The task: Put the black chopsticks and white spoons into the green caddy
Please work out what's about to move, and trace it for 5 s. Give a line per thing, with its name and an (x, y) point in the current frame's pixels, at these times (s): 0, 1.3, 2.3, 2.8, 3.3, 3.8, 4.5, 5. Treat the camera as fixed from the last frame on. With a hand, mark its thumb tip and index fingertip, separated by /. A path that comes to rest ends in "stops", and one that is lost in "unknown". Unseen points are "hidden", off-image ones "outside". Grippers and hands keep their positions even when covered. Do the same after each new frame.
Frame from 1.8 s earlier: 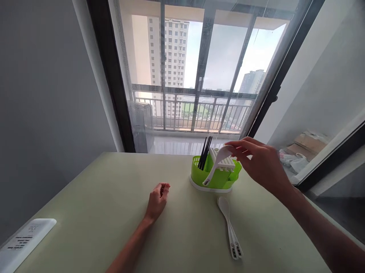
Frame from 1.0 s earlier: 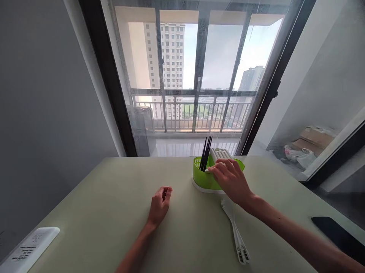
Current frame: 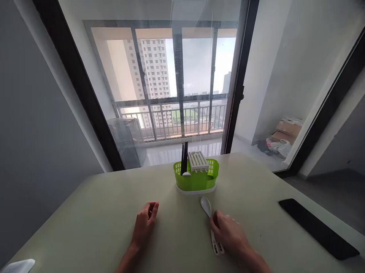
white spoon: (212, 222) (208, 222) (182, 167) (184, 170) stops
white spoon: (214, 227) (214, 227) (214, 227) (214, 227) (205, 231) (159, 173) (175, 160) (173, 167)
left hand: (160, 203)/(160, 206) (204, 217)/(206, 225) (173, 170)/(184, 167) (190, 203)/(188, 197) (210, 213)/(206, 211) (155, 161)/(153, 158) (174, 156)/(175, 156) (171, 166)/(173, 163)
right hand: (212, 217)/(216, 226) (210, 235)/(220, 246) (233, 227)/(234, 237) (234, 229)/(234, 238) stops

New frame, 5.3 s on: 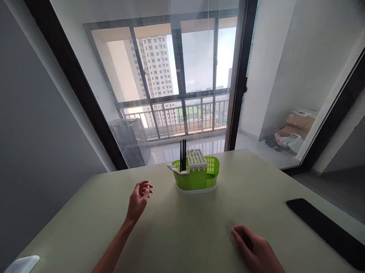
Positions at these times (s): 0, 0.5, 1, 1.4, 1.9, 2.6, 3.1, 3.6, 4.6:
green utensil caddy: (196, 174) (194, 175) (203, 169) (217, 165) (221, 161) stops
left hand: (150, 185)/(149, 182) (140, 200)/(140, 199) (140, 202)/(142, 201) (140, 203)/(142, 202) (142, 203)/(144, 202) (145, 203)/(146, 203) (147, 203)/(147, 208) (145, 203)/(145, 212) (144, 203)/(144, 211)
right hand: (233, 234)/(234, 243) (202, 188)/(206, 175) (214, 180)/(217, 172) (228, 173)/(231, 166) (227, 189)/(233, 178) (217, 196)/(219, 186) stops

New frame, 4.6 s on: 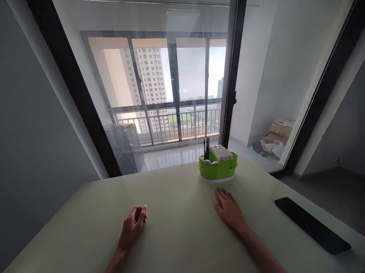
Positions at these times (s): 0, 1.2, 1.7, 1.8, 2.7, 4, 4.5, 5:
green utensil caddy: (218, 165) (218, 165) (218, 165) (218, 165) (218, 167) (185, 190) stops
bunch of black chopsticks: (206, 149) (206, 149) (206, 149) (206, 149) (206, 149) (206, 149) (166, 170) (123, 180)
left hand: (146, 208)/(145, 216) (145, 208)/(145, 217) (146, 209)/(145, 219) (148, 210)/(144, 219) (151, 212)/(144, 222) (174, 160)/(166, 157) (171, 156)/(168, 159) (111, 168)/(113, 168)
right hand: (215, 200)/(216, 190) (216, 201)/(216, 191) (216, 200)/(216, 191) (217, 199)/(218, 189) (225, 179)/(230, 169) (204, 210)/(205, 189) (206, 204)/(212, 194) (207, 205)/(212, 196)

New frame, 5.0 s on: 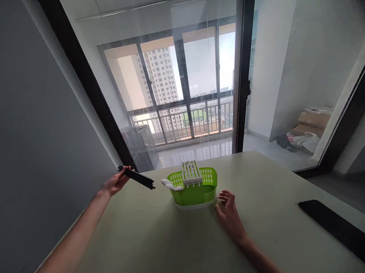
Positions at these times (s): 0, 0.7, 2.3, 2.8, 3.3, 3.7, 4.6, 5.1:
bunch of black chopsticks: (137, 177) (112, 253) stops
white spoon: (179, 188) (179, 188) (180, 187) (178, 186) (166, 183) (142, 180) hidden hidden
white spoon: (171, 187) (171, 187) (175, 186) (169, 183) (164, 181) (140, 178) (140, 234) (142, 233)
white spoon: (165, 183) (165, 183) hidden hidden (162, 183) (141, 182) (135, 240) (138, 239)
left hand: (126, 166)/(128, 166) (131, 220)/(127, 217) (185, 190)/(186, 188) (183, 190)/(178, 187) (162, 167)/(158, 170) (137, 170)/(136, 184) (151, 212)/(139, 219) (151, 207)/(141, 217)
right hand: (216, 202)/(222, 193) (217, 206)/(223, 198) (217, 205)/(220, 198) (217, 205)/(220, 198) (217, 206)/(220, 199) stops

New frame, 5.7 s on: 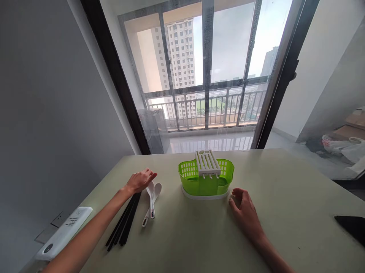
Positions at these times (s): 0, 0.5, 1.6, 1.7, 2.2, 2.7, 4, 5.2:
green utensil caddy: (206, 177) (206, 174) (157, 164) stops
left hand: (157, 173)/(153, 178) (230, 178)/(220, 156) (159, 157)/(159, 148) (168, 162)/(169, 152) (235, 200)/(243, 204) (218, 187)/(227, 196) (218, 186)/(225, 201) (218, 186)/(225, 200)
right hand: (230, 198)/(233, 193) (231, 198)/(233, 192) (231, 198)/(233, 193) (231, 199)/(232, 194) (220, 212)/(219, 218) (210, 201)/(210, 210) (210, 201)/(204, 206) (210, 202)/(204, 208)

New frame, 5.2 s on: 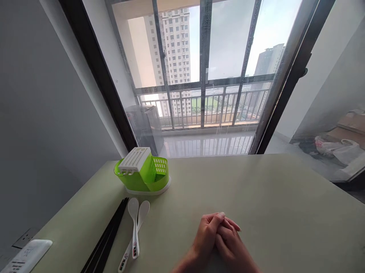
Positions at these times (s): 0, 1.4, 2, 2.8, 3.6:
left hand: (225, 213)/(235, 235) (225, 213)/(236, 235) (225, 213)/(235, 236) (224, 212)/(229, 231) (224, 213)/(228, 230)

